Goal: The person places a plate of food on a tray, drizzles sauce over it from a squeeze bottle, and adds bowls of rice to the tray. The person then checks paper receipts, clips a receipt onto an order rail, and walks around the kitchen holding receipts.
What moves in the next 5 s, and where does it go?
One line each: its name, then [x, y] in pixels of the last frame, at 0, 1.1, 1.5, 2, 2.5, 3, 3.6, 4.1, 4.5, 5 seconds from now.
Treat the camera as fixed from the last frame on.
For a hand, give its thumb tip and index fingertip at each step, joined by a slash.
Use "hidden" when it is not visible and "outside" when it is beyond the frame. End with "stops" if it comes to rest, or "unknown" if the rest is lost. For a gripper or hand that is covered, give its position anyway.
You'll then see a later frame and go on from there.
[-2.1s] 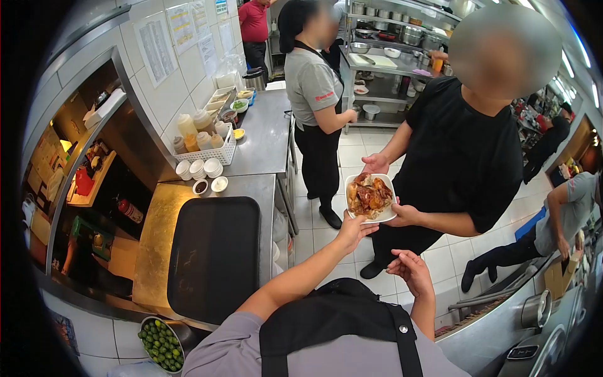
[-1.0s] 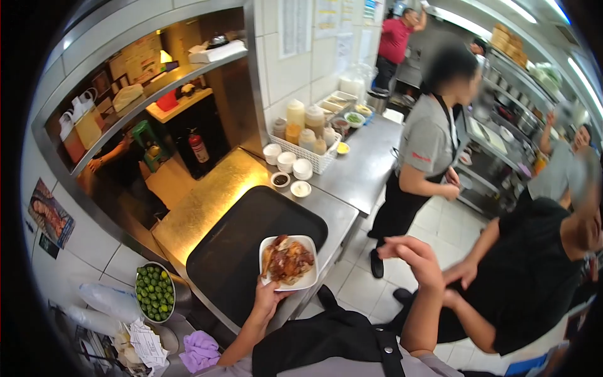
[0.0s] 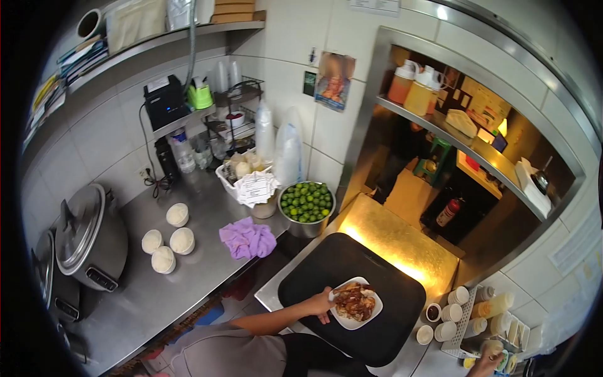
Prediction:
white square plate of roast chicken: [355, 303] [339, 291] [338, 285] [337, 290] [340, 290] [346, 292] [358, 309] [384, 319] [372, 308] [358, 298]
squeeze bottle of dark sauce: [491, 352] [361, 313] [350, 318] [355, 294] [361, 313] [364, 326] [378, 335] [456, 352] [484, 341] [477, 342]
left hand: [333, 302]/[331, 293] [313, 283]/[322, 272] [313, 279]/[323, 270] [313, 283]/[324, 272] [316, 282]/[326, 273] [322, 285]/[332, 277] [335, 301]/[345, 293] [363, 313]/[370, 304] [358, 312]/[363, 295] [342, 301]/[345, 300]
right hand: [488, 345]/[500, 347] [352, 325]/[371, 309] [344, 334]/[360, 319] [356, 309]/[365, 296] [359, 329]/[372, 316] [369, 342]/[375, 330] [379, 348]/[391, 337] [459, 352]/[477, 343] [486, 335]/[498, 342] [468, 339]/[479, 340]

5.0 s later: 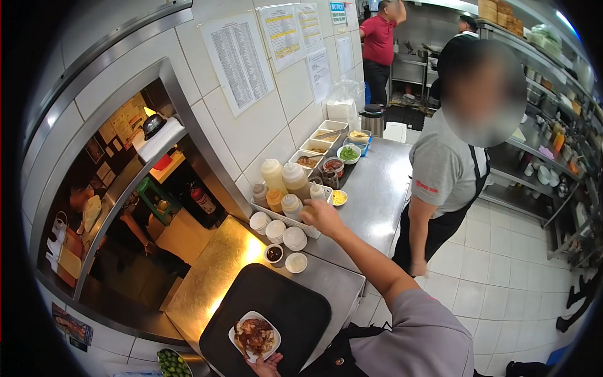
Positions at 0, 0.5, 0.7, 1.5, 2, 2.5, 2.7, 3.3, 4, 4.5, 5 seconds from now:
white square plate of roast chicken: [254, 337] [256, 338] [256, 338] [251, 335] [254, 347] [252, 346] [250, 346] [249, 345] [247, 337] [219, 346] [216, 347]
white-capped squeeze bottle of amber sauce: [318, 192] [318, 194] [319, 189] [263, 321] [249, 345] [260, 346] [267, 338] [276, 348] [296, 248] hidden hidden
left hand: [258, 353]/[260, 348] [260, 354]/[259, 348] [260, 354]/[258, 349] [247, 357]/[237, 347] [251, 367]/[239, 355] [248, 367]/[237, 356] [247, 367]/[237, 355] [247, 365]/[240, 355] [251, 356]/[244, 349] [227, 359]/[224, 359] outside
right hand: [302, 219]/[306, 205] [315, 206]/[321, 188] [313, 199]/[322, 185] [276, 335]/[261, 310] [266, 348]/[255, 334] [278, 348]/[268, 336] [285, 341]/[276, 328] [296, 353]/[286, 338] [302, 245]/[301, 230] [316, 186]/[327, 169] [297, 206]/[302, 188]

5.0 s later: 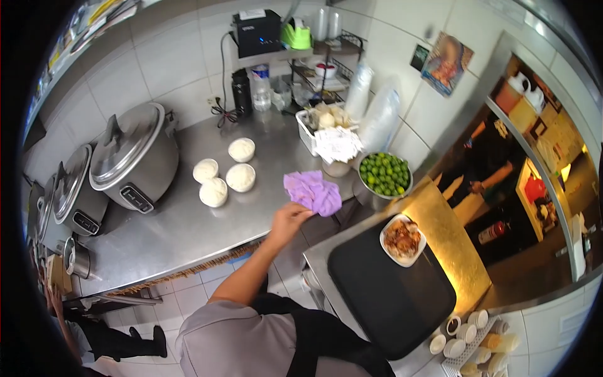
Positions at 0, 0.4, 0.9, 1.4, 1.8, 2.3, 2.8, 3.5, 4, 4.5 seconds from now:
white bowl of rice: [213, 192] [213, 192] [214, 190] [221, 196] [339, 275] [421, 288] [427, 267] stops
white bowl of rice: [240, 177] [240, 177] [236, 175] [268, 203] [396, 304] [439, 295] [442, 290] stops
white bowl of rice: [205, 171] [205, 171] [205, 171] [205, 171] [205, 171] [205, 171] [205, 171] [209, 170] [216, 177] [348, 280]
white bowl of rice: [241, 150] [241, 150] [241, 150] [241, 150] [241, 150] [241, 150] [241, 150] [239, 151] [247, 173] [381, 307]
left hand: [309, 214]/[309, 211] [222, 210]/[194, 182] [219, 198]/[203, 169] [227, 210]/[208, 176] [332, 293]/[351, 252] [410, 299]/[441, 273] [404, 270]/[418, 244] [215, 177]/[196, 150] [219, 187]/[210, 155] [334, 293]/[367, 261]
right hand: [484, 368]/[491, 373] [275, 224]/[294, 193] [231, 191]/[239, 154] [252, 215]/[280, 183] [379, 312]/[420, 297] [426, 305]/[459, 288] [440, 281]/[460, 271] [231, 162]/[239, 130] [240, 181]/[249, 150] [365, 314]/[400, 293]

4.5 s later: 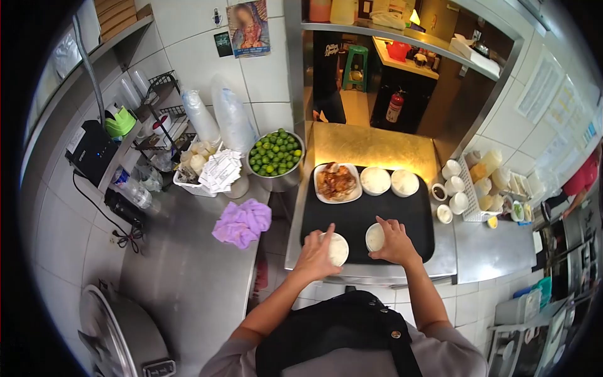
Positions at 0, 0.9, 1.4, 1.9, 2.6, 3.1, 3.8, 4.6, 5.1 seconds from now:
white bowl of rice: [334, 250] [378, 218] stops
white bowl of rice: [378, 238] [406, 216] stops
small wooden utensil: hidden hidden hidden hidden [308, 260] [339, 195] hidden hidden hidden
left hand: [338, 269]/[330, 225] [283, 290]/[282, 285] [252, 337]/[249, 334] [250, 349]/[248, 347] [304, 271]/[299, 268] [342, 206]/[343, 204] [213, 176]/[215, 165] outside outside
right hand: [374, 256]/[378, 218] [406, 226]/[400, 221] [398, 219]/[394, 222] [398, 221]/[398, 224] [430, 216]/[432, 217] [448, 202]/[449, 202] [472, 33]/[472, 37] [471, 29]/[472, 30] [507, 238]/[514, 227]

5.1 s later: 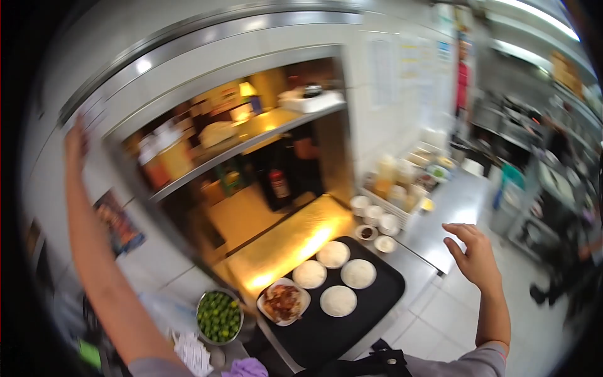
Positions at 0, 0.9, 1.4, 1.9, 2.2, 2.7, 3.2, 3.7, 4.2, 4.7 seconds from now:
black serving tray: [332, 300] [332, 300] [332, 300] [332, 300] [331, 304] [327, 296] [314, 278] stops
white paper order receipt: [87, 118] [228, 355] [302, 374] [282, 375] outside [292, 376] [303, 361] [304, 352] stops
left hand: [80, 112]/[82, 133] [213, 347]/[207, 333] [292, 372]/[289, 360] outside/[273, 368] outside/[280, 370] outside/[284, 367] [302, 363]/[299, 353] [315, 357]/[305, 341] [320, 363]/[307, 343] [320, 364]/[307, 344]
right hand: [449, 242]/[448, 228] [372, 344]/[367, 338] [313, 371]/[308, 367] [319, 368]/[320, 374] [336, 351]/[338, 354] [334, 340]/[339, 337] [317, 318]/[322, 315] [309, 345]/[310, 342] [311, 350]/[311, 345] [311, 354]/[312, 349]

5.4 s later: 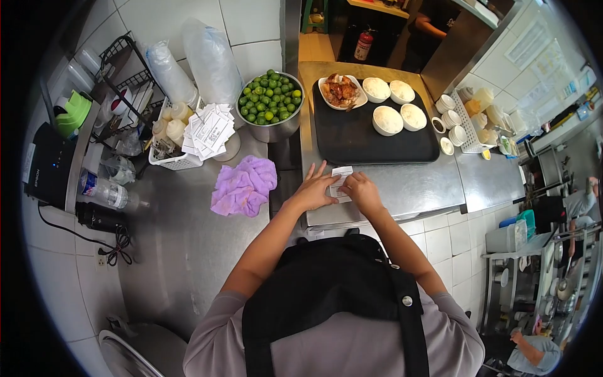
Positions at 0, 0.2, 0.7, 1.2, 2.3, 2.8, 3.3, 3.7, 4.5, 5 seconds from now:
white printed paper receipts: hidden hidden hidden hidden hidden hidden hidden hidden [151, 90] [227, 96]
right hand: [341, 190]/[347, 185] [350, 188]/[357, 186] [338, 194]/[344, 191] [351, 191]/[357, 190] [384, 191]/[382, 197] [387, 189]/[383, 194] [382, 184]/[376, 184] [309, 158]/[301, 146] [150, 68]/[163, 46] [260, 107]/[248, 97]

